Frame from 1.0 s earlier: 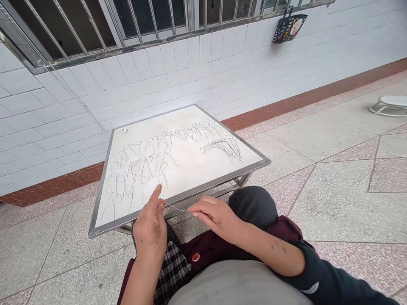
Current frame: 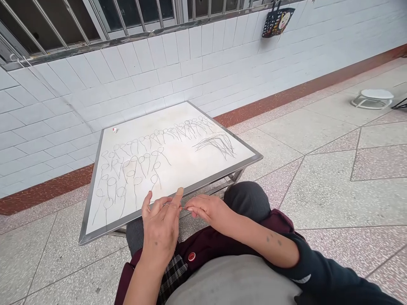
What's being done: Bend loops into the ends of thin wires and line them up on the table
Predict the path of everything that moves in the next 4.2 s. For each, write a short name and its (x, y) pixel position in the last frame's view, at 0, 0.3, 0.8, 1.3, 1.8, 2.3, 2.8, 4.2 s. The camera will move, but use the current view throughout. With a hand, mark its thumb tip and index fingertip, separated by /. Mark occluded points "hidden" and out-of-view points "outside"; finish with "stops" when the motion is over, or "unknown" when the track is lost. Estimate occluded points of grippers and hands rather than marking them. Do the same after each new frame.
thin metal wire: (183, 208) (185, 207) (183, 210) (177, 192) (185, 209) (184, 213) (185, 217) (162, 188)
left hand: (177, 207)/(184, 189) (175, 209)/(186, 189) (175, 211)/(186, 190) (147, 208)/(129, 194) (176, 205)/(169, 193) (176, 208)/(169, 197) (179, 213)/(176, 205) (157, 187)/(157, 184)
right hand: (189, 208)/(186, 212) (190, 210)/(185, 210) (192, 212)/(184, 214) (195, 199)/(192, 201) (191, 210)/(187, 211) (193, 215)/(185, 216) (191, 218)/(187, 221) (166, 190)/(165, 195)

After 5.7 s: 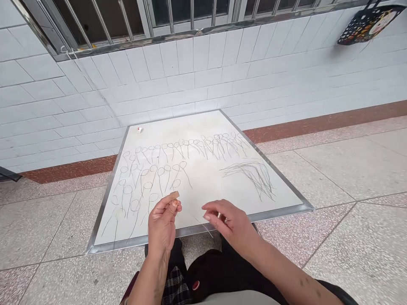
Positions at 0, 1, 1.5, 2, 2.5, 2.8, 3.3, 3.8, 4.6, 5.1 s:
thin metal wire: (202, 225) (229, 182) (249, 172) hidden hidden hidden hidden hidden hidden hidden
thin metal wire: (187, 175) (187, 175) (187, 175) (187, 175) (188, 174) (194, 180) (187, 209) (179, 262) (183, 267) (181, 278)
left hand: (176, 202)/(175, 194) (193, 233)/(193, 220) (183, 234)/(181, 223) (167, 233)/(166, 224) (176, 237)/(178, 229) (179, 236)/(180, 227) (167, 237)/(167, 225) (160, 249)/(160, 227) (167, 256)/(161, 230) (168, 265)/(158, 235)
right hand: (209, 216)/(205, 214) (238, 194)/(235, 196) (254, 181)/(252, 182) (206, 202)/(203, 203) (188, 178)/(190, 175) (196, 185)/(198, 181) (197, 206)/(198, 210) (199, 279)/(197, 272) (195, 275)/(190, 270) (190, 297)/(187, 277)

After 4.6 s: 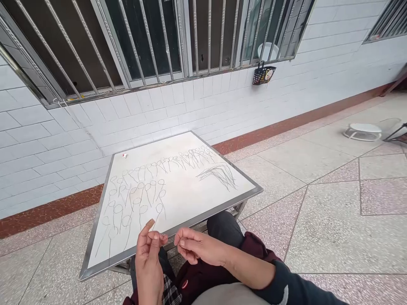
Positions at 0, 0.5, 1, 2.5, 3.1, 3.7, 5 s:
thin metal wire: (170, 241) (169, 250) (173, 241) (179, 233) (186, 235) (186, 242) (187, 236)
left hand: (158, 233)/(152, 221) (159, 238)/(150, 222) (168, 239)/(161, 224) (177, 244)/(174, 224) (169, 253)/(170, 235) (185, 242)/(185, 226) (179, 241)/(176, 222)
right hand: (179, 241)/(177, 244) (179, 264)/(176, 253) (182, 234)/(180, 242) (186, 229)/(180, 232) (197, 223)/(189, 228) (194, 237)/(188, 246) (196, 231)/(189, 234)

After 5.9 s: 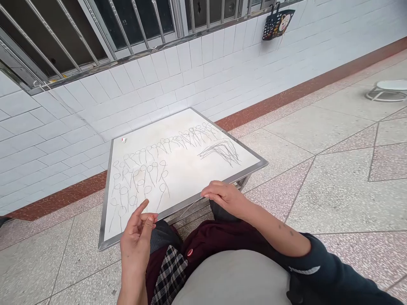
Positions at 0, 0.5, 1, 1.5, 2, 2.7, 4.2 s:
thin metal wire: (181, 208) (191, 206) (192, 205) (193, 204) (192, 201) (190, 204) (185, 208)
left hand: (154, 215)/(147, 202) (183, 211)/(182, 199) (187, 212)/(191, 194) (186, 210)/(187, 187) (187, 207)/(188, 187) (184, 204)/(181, 185) (176, 200)/(174, 182)
right hand: (207, 194)/(202, 197) (198, 207)/(194, 203) (199, 205)/(193, 207) (200, 206)/(195, 207) (197, 203)/(195, 206) (194, 206)/(194, 207) (193, 210)/(189, 213)

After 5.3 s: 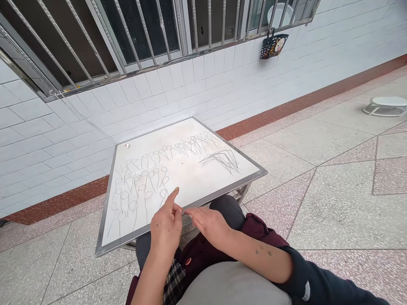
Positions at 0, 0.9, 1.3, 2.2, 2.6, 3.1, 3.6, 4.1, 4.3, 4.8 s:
thin metal wire: (184, 212) (183, 212) (184, 212) (189, 207) (214, 169) (218, 161) hidden hidden hidden hidden
thin metal wire: (166, 189) (166, 189) (166, 189) (166, 189) (166, 189) (166, 189) (166, 189) (165, 188) (165, 189) (176, 181)
left hand: (177, 209)/(177, 190) (171, 208)/(169, 190) (170, 205)/(167, 190) (171, 199)/(165, 190) (178, 209)/(173, 201) unknown
right hand: (192, 217)/(185, 214) (198, 219)/(190, 218) (201, 222)/(193, 220) (205, 213)/(203, 218) (222, 176)/(219, 178) (225, 168)/(224, 169) (178, 182)/(176, 183) (173, 179)/(171, 179) (175, 181)/(174, 184) (192, 182)/(191, 184)

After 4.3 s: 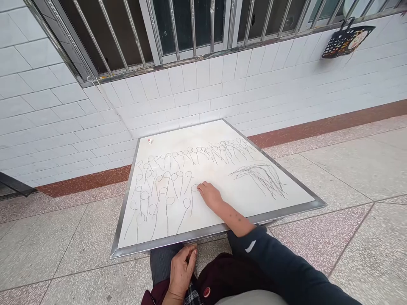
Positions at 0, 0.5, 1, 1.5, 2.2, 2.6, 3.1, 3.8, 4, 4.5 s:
thin metal wire: (193, 198) (207, 192) (217, 200) (238, 217) (272, 252) outside (357, 297) outside outside (364, 300)
left hand: (195, 252)/(198, 247) (196, 251)/(198, 246) (199, 257)/(201, 252) (209, 231)/(207, 212) (236, 232)/(222, 213) (238, 244)/(225, 216) (246, 261)/(231, 222) (262, 259)/(250, 227) (261, 261)/(248, 225) (258, 276)/(244, 231)
right hand: (201, 189)/(198, 191) (222, 194)/(220, 195) unknown

